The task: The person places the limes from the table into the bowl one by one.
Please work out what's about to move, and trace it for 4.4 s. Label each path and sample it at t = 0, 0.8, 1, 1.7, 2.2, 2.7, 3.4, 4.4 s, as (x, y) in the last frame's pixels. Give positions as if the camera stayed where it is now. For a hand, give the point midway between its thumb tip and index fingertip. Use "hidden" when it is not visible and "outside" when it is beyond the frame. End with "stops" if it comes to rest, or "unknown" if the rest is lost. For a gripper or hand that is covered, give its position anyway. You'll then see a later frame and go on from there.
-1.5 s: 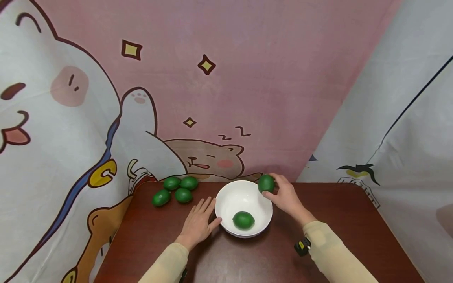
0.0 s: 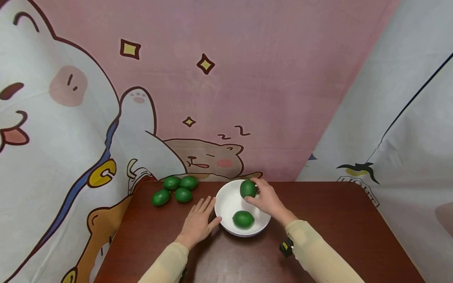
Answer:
green lime: (248, 189) (240, 195) (239, 196) (234, 201) (230, 203) (229, 205) (227, 207) (227, 210)
right hand: (253, 189) (245, 195) (243, 196) (237, 200) (234, 203) (233, 205) (231, 207) (230, 210)

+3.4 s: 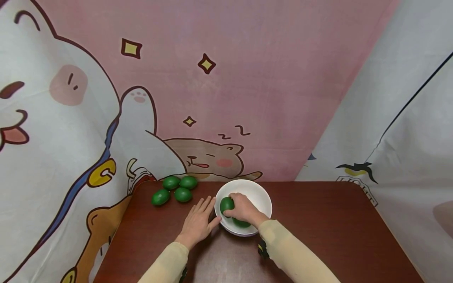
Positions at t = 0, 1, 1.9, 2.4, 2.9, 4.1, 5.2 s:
right hand: (231, 207) (230, 210) (234, 204) (238, 202) (244, 199) (263, 198) (275, 206)

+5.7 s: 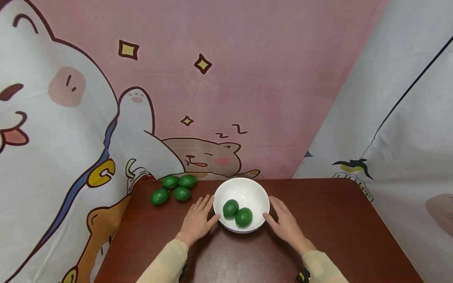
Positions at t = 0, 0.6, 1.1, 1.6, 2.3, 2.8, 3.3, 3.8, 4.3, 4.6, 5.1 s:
left hand: (221, 206) (221, 206) (221, 206) (216, 208) (203, 204) (194, 201) (191, 199) (190, 197) (189, 197) (189, 196) (189, 193)

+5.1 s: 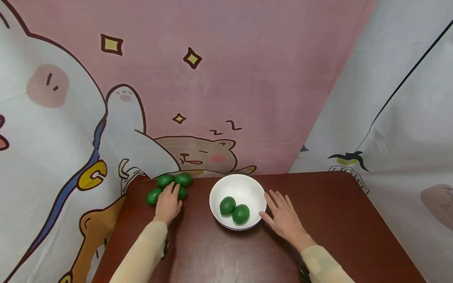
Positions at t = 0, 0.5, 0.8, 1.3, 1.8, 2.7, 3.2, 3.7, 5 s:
green lime: (178, 193) (178, 193) (178, 193) (177, 194) (177, 195) (182, 192) (188, 189) (195, 187) (210, 185)
left hand: (184, 192) (184, 192) (183, 193) (183, 195) (184, 195) (189, 192) (194, 189) (201, 187) (217, 185)

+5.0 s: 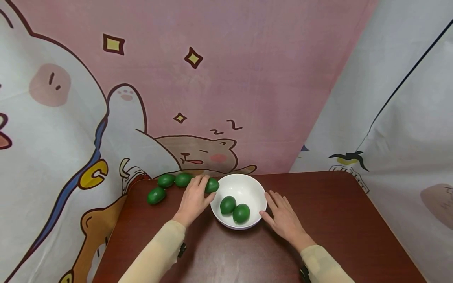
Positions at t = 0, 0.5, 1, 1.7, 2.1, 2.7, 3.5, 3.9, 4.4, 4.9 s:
green lime: (210, 185) (217, 186) (223, 187) (228, 187) (229, 188) (231, 188) (233, 188) stops
left hand: (217, 185) (225, 186) (230, 187) (235, 187) (237, 188) (239, 188) (240, 190) (239, 190) (237, 190) (233, 189)

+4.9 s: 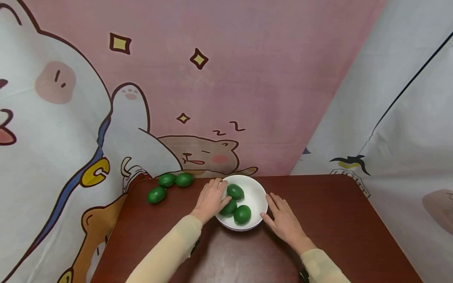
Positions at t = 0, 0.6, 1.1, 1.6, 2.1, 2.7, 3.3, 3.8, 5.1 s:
left hand: (234, 190) (229, 188) (221, 188) (212, 188) (204, 188) (193, 189) (184, 191) (176, 191) (166, 193)

